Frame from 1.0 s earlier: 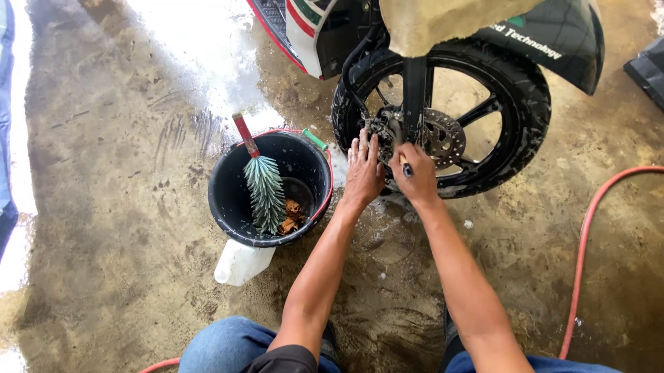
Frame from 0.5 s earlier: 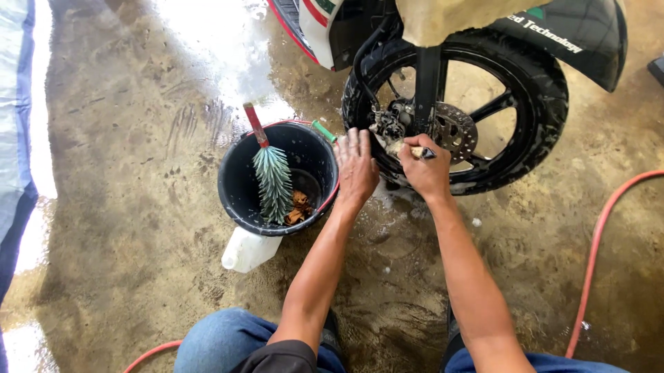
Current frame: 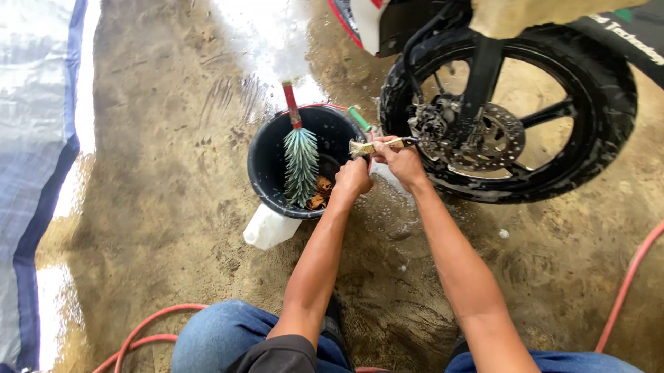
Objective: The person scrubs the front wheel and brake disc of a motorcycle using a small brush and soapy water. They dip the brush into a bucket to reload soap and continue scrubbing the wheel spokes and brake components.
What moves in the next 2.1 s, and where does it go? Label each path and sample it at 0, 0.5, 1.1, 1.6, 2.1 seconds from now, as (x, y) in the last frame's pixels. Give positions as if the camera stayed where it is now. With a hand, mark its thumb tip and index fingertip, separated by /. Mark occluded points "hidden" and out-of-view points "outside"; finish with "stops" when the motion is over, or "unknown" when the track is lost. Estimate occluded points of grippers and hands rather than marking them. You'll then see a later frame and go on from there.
small wooden-handled paintbrush: (380, 145) (302, 149) stops
black bucket with red handle: (307, 162) (308, 159) (303, 133) (282, 120) (253, 97)
white plastic jug: (271, 228) (271, 228) (271, 228) (271, 228) (232, 182)
left hand: (367, 182)/(359, 170) (361, 198)/(356, 185) (340, 177)/(340, 160) (304, 164)/(303, 165) (288, 139)/(289, 141)
right hand: (374, 146)/(375, 141) (364, 155)/(368, 151) (359, 148)/(364, 145) (304, 223)/(307, 180) (275, 213)/(283, 166)

